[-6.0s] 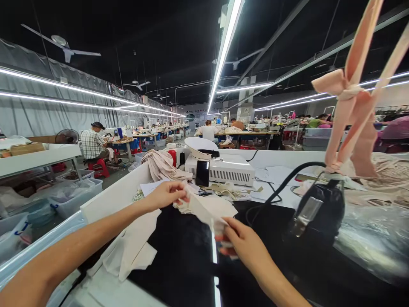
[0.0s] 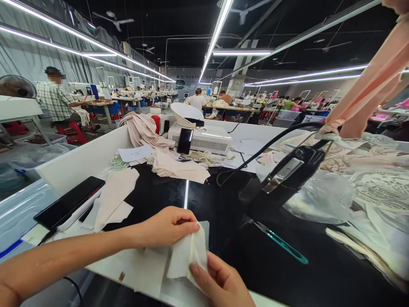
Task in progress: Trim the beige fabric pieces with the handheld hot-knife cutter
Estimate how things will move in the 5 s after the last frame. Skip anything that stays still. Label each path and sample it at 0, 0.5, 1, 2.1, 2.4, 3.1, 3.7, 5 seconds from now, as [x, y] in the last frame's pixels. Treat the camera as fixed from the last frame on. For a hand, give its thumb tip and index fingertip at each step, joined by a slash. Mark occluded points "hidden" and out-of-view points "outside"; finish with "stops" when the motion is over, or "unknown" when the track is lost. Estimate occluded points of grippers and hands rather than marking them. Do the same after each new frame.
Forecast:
pale beige fabric piece: [182, 256] [191, 255] [206, 255] [176, 243] [176, 244] [173, 242] stops
black handheld hot-knife cutter: [286, 181] [286, 181] [286, 181] [273, 181] [274, 180] [270, 181] stops
left hand: [201, 227]/[191, 236] [208, 225]/[209, 228] [215, 263]/[216, 263] [228, 274]/[227, 262] [228, 275]/[226, 265] [228, 273]/[226, 258] [227, 274]/[225, 257] [230, 270]/[224, 255]

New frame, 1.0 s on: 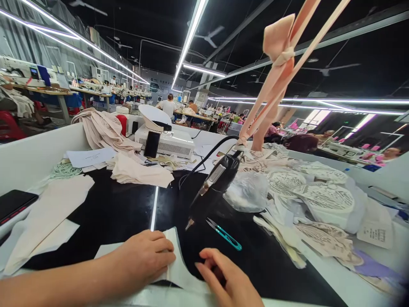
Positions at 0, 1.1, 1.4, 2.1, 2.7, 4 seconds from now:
pale beige fabric piece: [163, 260] [134, 254] [134, 254] [130, 254] stops
black handheld hot-knife cutter: [216, 183] [212, 185] [211, 185] [208, 186] stops
left hand: [171, 265]/[172, 265] [182, 273]/[182, 262] [182, 275]/[181, 264] [182, 272]/[181, 257] [181, 274]/[181, 256] [183, 269]/[179, 255]
right hand: [203, 256]/[202, 254] [202, 186]/[216, 182] [203, 187]/[213, 182] [200, 190]/[212, 183] stops

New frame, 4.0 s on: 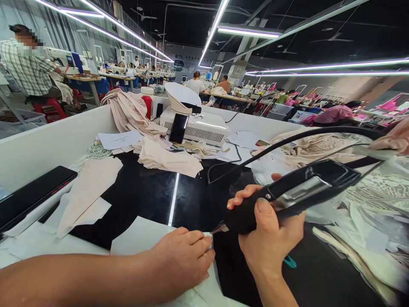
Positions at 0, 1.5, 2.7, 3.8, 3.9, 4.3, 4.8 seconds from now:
black handheld hot-knife cutter: [291, 195] [266, 192] [354, 249] [355, 253] [364, 261] [339, 259] [313, 251]
left hand: [214, 269]/[209, 251] [207, 266]/[210, 251] [219, 295]/[219, 273] [214, 289]/[214, 270] [213, 290]/[214, 270] [213, 291]/[216, 274] [220, 293]/[217, 279]
right hand: [251, 190]/[266, 183] [241, 189]/[254, 190] [309, 237]/[320, 234] [301, 238]/[314, 229] [304, 245]/[320, 234] [294, 246]/[312, 236] [280, 245]/[291, 249]

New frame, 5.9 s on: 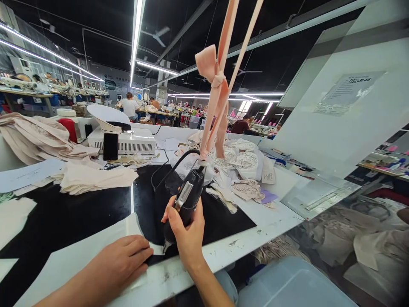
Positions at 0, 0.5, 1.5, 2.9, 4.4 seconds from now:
black handheld hot-knife cutter: [185, 200] [186, 200] [191, 187] [188, 188] [191, 194]
right hand: [166, 203]/[176, 197] [166, 203]/[175, 199] [168, 190]/[180, 185] [167, 192]/[180, 185] [169, 196]/[181, 188]

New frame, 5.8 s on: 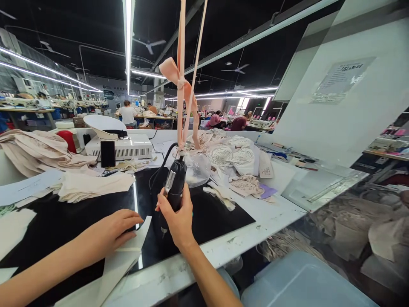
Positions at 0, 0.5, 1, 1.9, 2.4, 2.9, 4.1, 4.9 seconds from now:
pale beige fabric piece: [121, 260] [122, 261] [122, 264] [117, 266] [117, 267] [118, 269] [125, 263] [124, 257]
black handheld hot-knife cutter: [173, 186] [179, 186] [173, 182] [165, 179] [163, 183] [162, 188] [164, 185] [165, 184]
left hand: [132, 230]/[143, 225] [139, 247]/[152, 218] [148, 251]/[157, 222] [143, 257]/[143, 240] [141, 256]/[145, 238] [140, 257]/[147, 237] [134, 249]/[133, 246] [128, 230]/[139, 227]
right hand: [157, 193]/[166, 192] [160, 192]/[170, 187] [156, 186]/[165, 186] [146, 185]/[154, 182] [145, 188]/[154, 185] [143, 194]/[153, 187] [143, 190]/[154, 189] [142, 191]/[156, 183]

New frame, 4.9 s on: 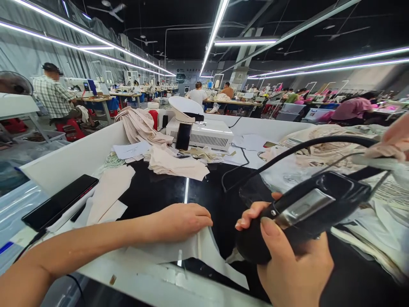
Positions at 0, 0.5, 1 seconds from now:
black handheld hot-knife cutter: [304, 215] [316, 236] hidden
right hand: [254, 206]/[267, 198] [263, 222]/[282, 211] unknown

